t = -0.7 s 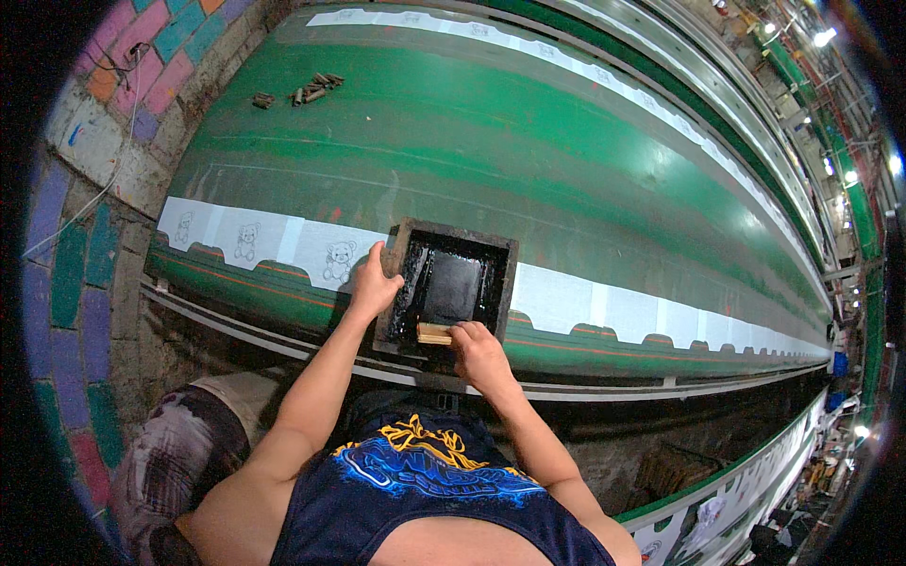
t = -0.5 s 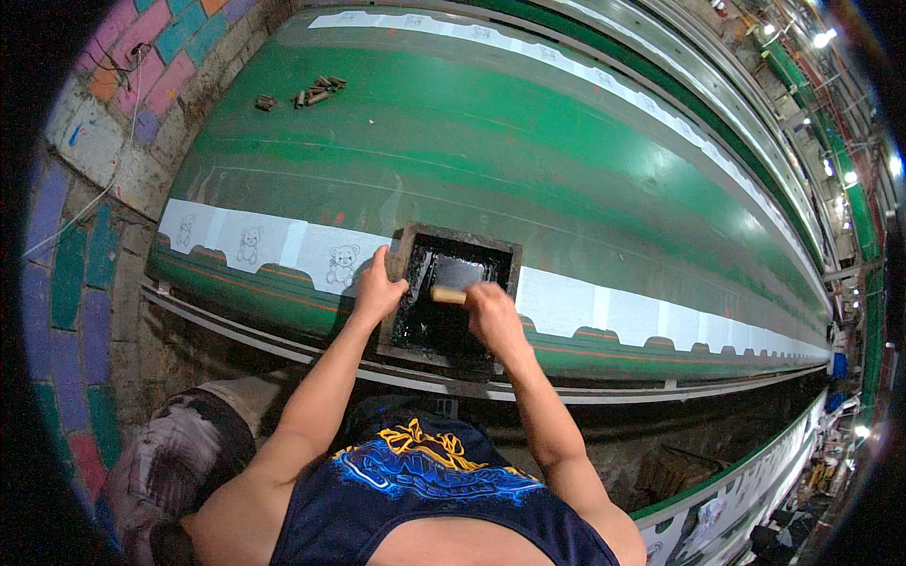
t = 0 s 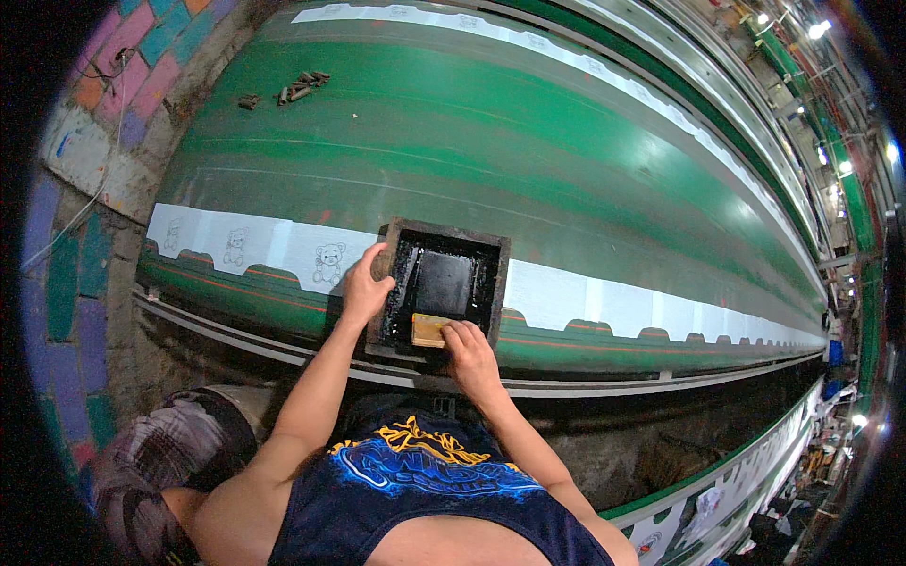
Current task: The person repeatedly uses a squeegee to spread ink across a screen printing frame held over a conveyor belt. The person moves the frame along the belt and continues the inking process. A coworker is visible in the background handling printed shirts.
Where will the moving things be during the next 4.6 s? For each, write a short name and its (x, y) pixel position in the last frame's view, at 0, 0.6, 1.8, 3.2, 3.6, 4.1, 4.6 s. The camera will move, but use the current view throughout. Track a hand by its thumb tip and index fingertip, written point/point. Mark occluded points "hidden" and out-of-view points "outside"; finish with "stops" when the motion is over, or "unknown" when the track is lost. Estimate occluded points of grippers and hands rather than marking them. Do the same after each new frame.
wooden screen printing frame: (440, 293) (534, 305) (540, 308) (609, 317) (627, 318) (672, 324) (661, 325)
wooden-handled squeegee: (437, 331) (531, 339) (539, 345) (623, 307) (627, 349) (671, 352) (678, 317)
left hand: (388, 277)/(379, 241) (480, 295)/(472, 261) (490, 292)/(486, 260) (578, 306)/(572, 278) (589, 307)/(585, 279) (642, 318)/(639, 294) (639, 317)/(636, 293)
right hand: (455, 349)/(446, 327) (544, 361)/(542, 334) (552, 366)/(550, 340) (633, 318)/(632, 304) (636, 362)/(636, 346) (676, 362)/(677, 348) (685, 323)/(684, 315)

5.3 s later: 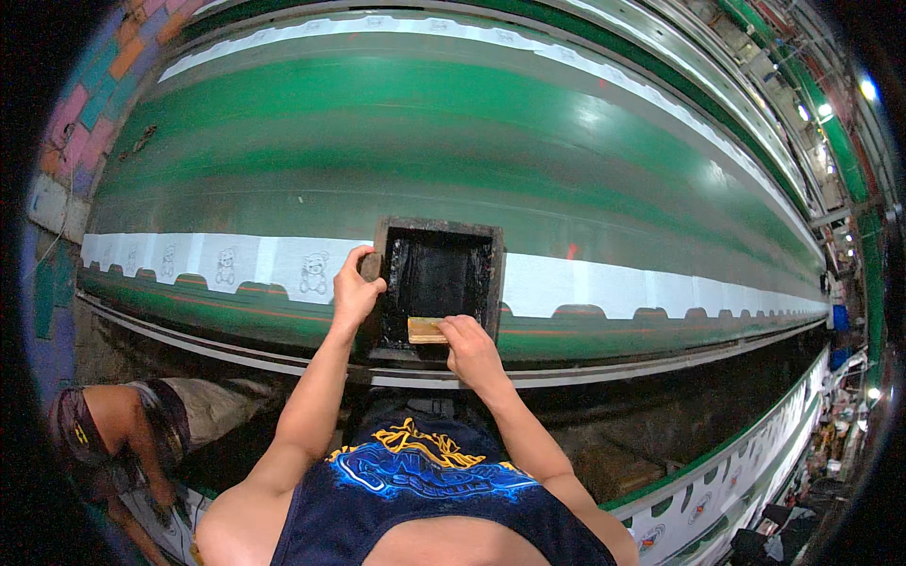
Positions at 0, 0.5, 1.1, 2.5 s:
wooden screen printing frame: (437, 290) (529, 295) (523, 295) (603, 301)
wooden-handled squeegee: (433, 330) (527, 333) (537, 264) (620, 324)
left hand: (382, 281)/(373, 250) (473, 290)/(463, 257) (476, 287)/(465, 257) (567, 294)/(558, 267)
right hand: (457, 343)/(446, 324) (542, 345)/(537, 327) (552, 273)/(545, 263) (632, 326)/(628, 317)

